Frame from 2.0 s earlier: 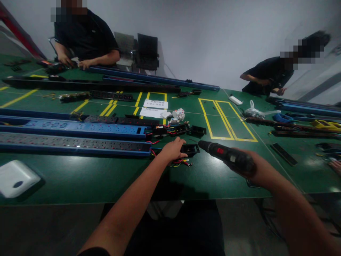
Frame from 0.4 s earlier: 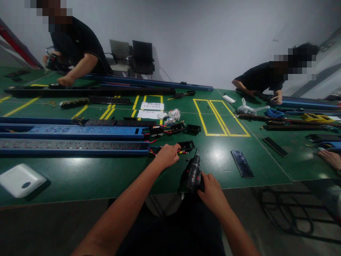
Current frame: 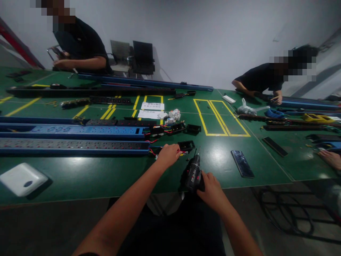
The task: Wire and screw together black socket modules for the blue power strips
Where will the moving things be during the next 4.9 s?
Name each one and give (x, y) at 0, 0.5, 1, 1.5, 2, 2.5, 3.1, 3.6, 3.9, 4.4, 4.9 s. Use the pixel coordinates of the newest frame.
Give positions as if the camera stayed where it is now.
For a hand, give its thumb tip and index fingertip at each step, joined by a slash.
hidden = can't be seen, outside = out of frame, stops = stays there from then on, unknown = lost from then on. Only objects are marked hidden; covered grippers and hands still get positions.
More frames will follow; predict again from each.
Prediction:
black open socket housing: (186, 146) (186, 146) (186, 146) (179, 148) (179, 146) (184, 146) stops
left hand: (181, 152)/(179, 152) (181, 148)/(177, 148) (179, 161)/(177, 160) (177, 153)/(177, 148) (175, 146)/(175, 143) (179, 143)/(178, 147) (177, 146)/(174, 151) (177, 148)/(174, 151) stops
right hand: (202, 188)/(200, 171) (202, 174)/(203, 163) (180, 154)/(180, 155) (182, 147)/(180, 147) (181, 142)/(179, 142) (187, 151)/(183, 140) (189, 146)/(183, 138) stops

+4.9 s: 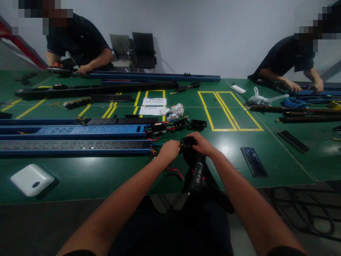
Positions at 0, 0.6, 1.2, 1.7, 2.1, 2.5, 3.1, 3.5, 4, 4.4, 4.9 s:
black cordless drill: (198, 178) (198, 178) (198, 178) (198, 178) (198, 178) (199, 178) (222, 186) (233, 194) (228, 206) stops
left hand: (179, 147)/(178, 148) (180, 146)/(179, 147) (180, 148)/(180, 148) (180, 148)/(179, 147) (200, 173)/(193, 167) (195, 160)/(194, 159) (186, 149)/(188, 147) (179, 154)/(177, 151) (178, 166)/(176, 165) stops
right hand: (195, 146)/(187, 137) (196, 147)/(187, 138) (195, 148)/(186, 138) (196, 148)/(188, 136) (200, 143)/(197, 133) (208, 193)/(211, 176) (217, 203)/(222, 187) (223, 204)/(219, 207) (221, 216)/(218, 224) (222, 216)/(218, 225) (222, 212)/(218, 221)

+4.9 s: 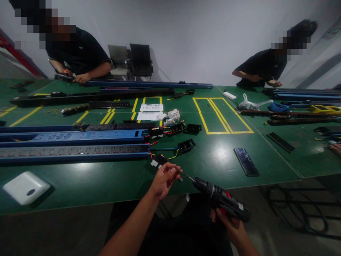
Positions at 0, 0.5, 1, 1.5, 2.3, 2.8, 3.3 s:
black cordless drill: (223, 199) (222, 201) (222, 204) (224, 203) (237, 171) (228, 157) (212, 144)
left hand: (176, 168)/(174, 167) (177, 167)/(175, 165) (178, 167)/(176, 165) (177, 170)/(178, 162) (185, 152)/(181, 144) (184, 157)/(183, 148) (182, 159)/(182, 149)
right hand: (217, 206)/(214, 216) (214, 209)/(210, 209) (211, 209)/(209, 211) (214, 207)/(212, 212) (228, 178)/(229, 180) (224, 165)/(225, 162) (217, 154)/(221, 152)

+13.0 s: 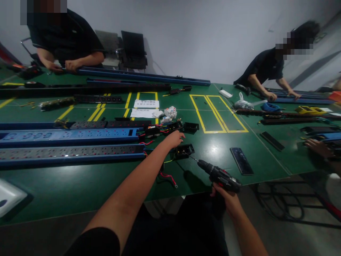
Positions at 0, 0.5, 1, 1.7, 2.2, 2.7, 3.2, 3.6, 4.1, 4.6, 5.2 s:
black cordless drill: (221, 177) (225, 182) (210, 180) (192, 177) (192, 179) (192, 179) (192, 179) (192, 179) (192, 179) (193, 178) (216, 189)
left hand: (182, 140)/(184, 138) (184, 146)/(182, 146) (186, 171)/(184, 167) (175, 181)/(174, 179) (175, 162)/(172, 164) (173, 157)/(171, 156) (175, 156)/(172, 155) (176, 155)/(174, 155) (178, 156)/(175, 154) (185, 168)/(184, 167) (181, 155)/(180, 158)

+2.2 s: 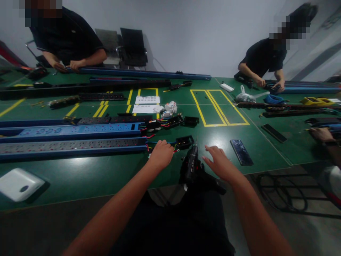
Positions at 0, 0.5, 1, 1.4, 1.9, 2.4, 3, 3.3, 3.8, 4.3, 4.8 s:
black cordless drill: (192, 169) (192, 169) (192, 169) (192, 169) (192, 169) (193, 168) (213, 176) (229, 179) (225, 181) stops
left hand: (174, 152)/(171, 154) (173, 148)/(171, 148) (175, 147)/(172, 146) (176, 146)/(174, 146) (178, 147)/(175, 146) (184, 157)/(184, 157) (179, 144)/(179, 147) (176, 144)/(176, 148) (174, 146)/(174, 150) (177, 146)/(176, 151) (179, 143)/(177, 147)
right hand: (203, 158)/(200, 146) (186, 145)/(180, 136) (188, 145)/(180, 138) (188, 145)/(180, 136) (194, 147)/(192, 137) (202, 178)/(201, 163) (209, 185)/(209, 178) (222, 189)/(217, 193) (220, 191)/(215, 198) (216, 191)/(213, 196) (216, 190)/(213, 193)

